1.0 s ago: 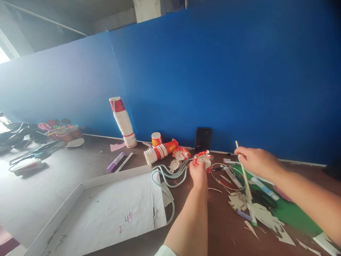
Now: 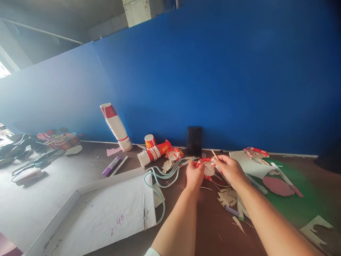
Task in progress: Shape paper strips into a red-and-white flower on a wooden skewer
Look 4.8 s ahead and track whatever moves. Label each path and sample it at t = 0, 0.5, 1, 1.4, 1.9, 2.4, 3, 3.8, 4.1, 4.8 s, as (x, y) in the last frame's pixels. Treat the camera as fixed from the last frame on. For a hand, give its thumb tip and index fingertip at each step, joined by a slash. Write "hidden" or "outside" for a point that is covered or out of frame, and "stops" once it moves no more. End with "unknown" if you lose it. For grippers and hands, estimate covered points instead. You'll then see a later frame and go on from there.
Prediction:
red-and-white paper cup flower: (208, 169) (210, 179) (210, 182) (210, 182) (213, 188) (214, 188) (214, 187) (212, 189) (211, 188) (210, 194)
wooden skewer: (220, 170) (215, 162) (211, 163) (210, 167) (230, 169) (274, 182) (225, 172) (221, 171) (220, 170) (218, 173)
left hand: (204, 164)/(200, 165) (210, 164)/(208, 160) (207, 165)/(207, 165) (204, 163)/(204, 165) (208, 166)/(208, 168) (216, 174)/(215, 173) (211, 170)/(211, 168) (215, 172)/(216, 168) (213, 170)/(214, 169) (214, 171)/(212, 172)

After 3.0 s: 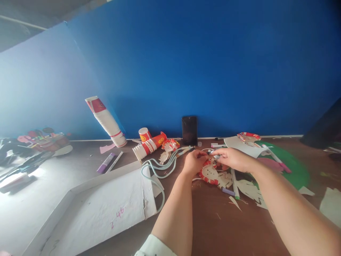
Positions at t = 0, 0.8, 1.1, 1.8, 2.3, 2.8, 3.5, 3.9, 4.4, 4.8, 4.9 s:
red-and-white paper cup flower: (211, 172) (209, 174) (208, 173) (207, 179) (204, 178) stops
wooden skewer: (221, 157) (217, 156) (215, 156) (214, 159) (212, 156) (211, 155) (208, 154) (209, 155) stops
right hand: (216, 161)/(209, 156) (215, 158)/(210, 161) (214, 159)/(209, 158) (211, 160)/(207, 155) (210, 158)/(205, 155) stops

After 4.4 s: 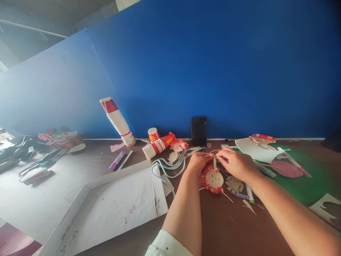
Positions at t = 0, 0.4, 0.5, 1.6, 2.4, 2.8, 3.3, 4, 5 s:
right hand: (219, 157)/(218, 158) (220, 158)/(218, 159) (220, 157)/(218, 159) (219, 158)/(215, 156) (218, 157)/(214, 156) (218, 157)/(212, 155) (217, 157)/(214, 156) (218, 156)/(213, 154) (219, 156)/(213, 153)

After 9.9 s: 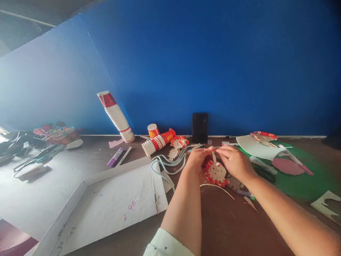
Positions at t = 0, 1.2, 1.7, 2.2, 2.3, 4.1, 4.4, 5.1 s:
red-and-white paper cup flower: (216, 173) (214, 170) (217, 170) (217, 170) (217, 170) (223, 169) stops
wooden skewer: (217, 150) (236, 152) (241, 152) (239, 150) (238, 150) (239, 140) (243, 139) (245, 140)
left hand: (215, 147)/(214, 153) (213, 146)/(212, 149) (216, 148)/(215, 149) (215, 149)/(217, 149) (215, 150)/(218, 150) (218, 152)/(220, 154) (217, 152)/(220, 156) (217, 150)/(216, 152)

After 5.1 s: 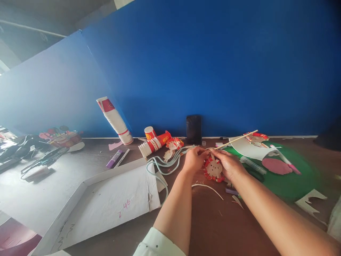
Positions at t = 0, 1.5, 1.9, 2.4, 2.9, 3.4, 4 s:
right hand: (210, 148)/(210, 149) (207, 156)/(208, 153) (208, 153)/(208, 153) (207, 153)/(207, 153) (208, 150)/(207, 152) (207, 153)/(207, 148) (208, 150)/(207, 150)

